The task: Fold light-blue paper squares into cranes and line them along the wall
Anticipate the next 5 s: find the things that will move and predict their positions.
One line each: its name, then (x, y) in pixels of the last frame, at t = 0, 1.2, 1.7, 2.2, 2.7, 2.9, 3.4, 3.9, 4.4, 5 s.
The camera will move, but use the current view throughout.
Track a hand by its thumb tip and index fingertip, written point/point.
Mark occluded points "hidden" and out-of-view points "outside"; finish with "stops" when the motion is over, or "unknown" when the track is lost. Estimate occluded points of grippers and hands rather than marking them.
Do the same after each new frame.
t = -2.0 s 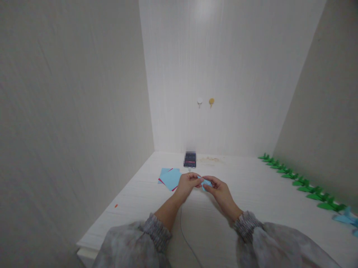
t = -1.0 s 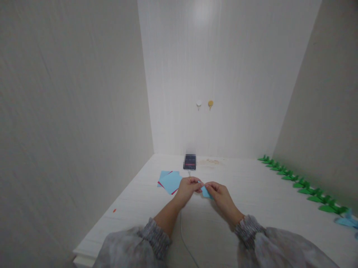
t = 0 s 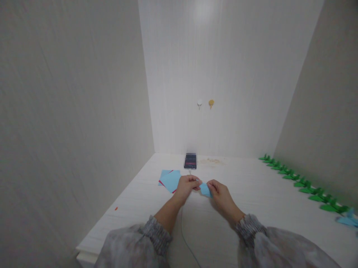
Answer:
left hand: (202, 182)/(201, 182) (202, 183)/(202, 186) (203, 181)/(200, 187) (199, 177)/(198, 184) (204, 184)/(201, 187) (204, 185)/(200, 188) (208, 192)/(205, 191) (207, 191)/(203, 190) (203, 182)/(201, 180) (206, 186)/(203, 186)
right hand: (209, 184)/(207, 189) (206, 188)/(204, 192) (204, 188)/(203, 193) (206, 185)/(205, 184) (205, 185)/(208, 181) (207, 185)/(205, 187) (208, 185)/(208, 192) (207, 185)/(205, 188) (207, 185)/(203, 182) (208, 183)/(205, 187)

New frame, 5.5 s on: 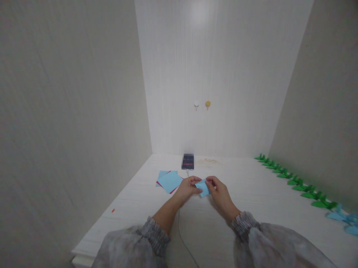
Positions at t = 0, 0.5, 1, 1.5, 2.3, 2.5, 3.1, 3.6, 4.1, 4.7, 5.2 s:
left hand: (204, 192)/(202, 182) (202, 184)/(201, 179) (199, 179)/(200, 178) stops

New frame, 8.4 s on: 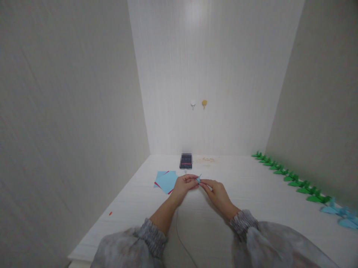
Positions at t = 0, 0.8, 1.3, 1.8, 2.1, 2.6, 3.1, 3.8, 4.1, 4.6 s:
left hand: (198, 182)/(198, 178) (200, 184)/(199, 178) (199, 183)/(199, 179) (198, 181)/(199, 179) (198, 181)/(199, 180) (198, 182)/(199, 180) (198, 182)/(198, 178) (198, 180)/(196, 175) (198, 182)/(195, 174) (201, 189)/(199, 181)

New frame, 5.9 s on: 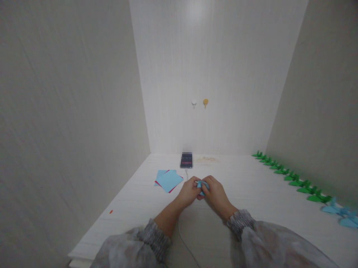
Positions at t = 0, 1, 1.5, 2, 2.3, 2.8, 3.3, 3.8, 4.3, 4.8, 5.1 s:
left hand: (202, 189)/(202, 183) (202, 189)/(203, 184) (203, 186)/(202, 182) stops

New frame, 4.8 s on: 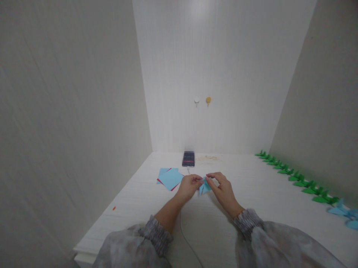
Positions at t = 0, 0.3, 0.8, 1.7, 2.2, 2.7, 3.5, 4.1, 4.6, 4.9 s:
light-blue folded paper crane: (205, 187) (205, 186) (206, 187) (207, 190) (206, 190) (205, 190) (204, 190) (204, 188) (204, 190) (201, 180)
left hand: (204, 182)/(203, 181) (204, 182)/(203, 181) (205, 183)/(204, 182) (206, 185)/(205, 184) (205, 190)/(204, 184) (204, 187)/(203, 182) (201, 186)/(202, 180) (201, 185)/(203, 184) (199, 185)/(202, 185) (200, 180)/(199, 178)
right hand: (209, 179)/(207, 177) (209, 179)/(206, 179) (209, 178)/(207, 180) (205, 181)/(205, 184) (204, 183)/(204, 186) (205, 184)/(204, 185) (205, 185)/(203, 188) (206, 181)/(202, 185) (212, 177)/(206, 178) (208, 179)/(206, 176)

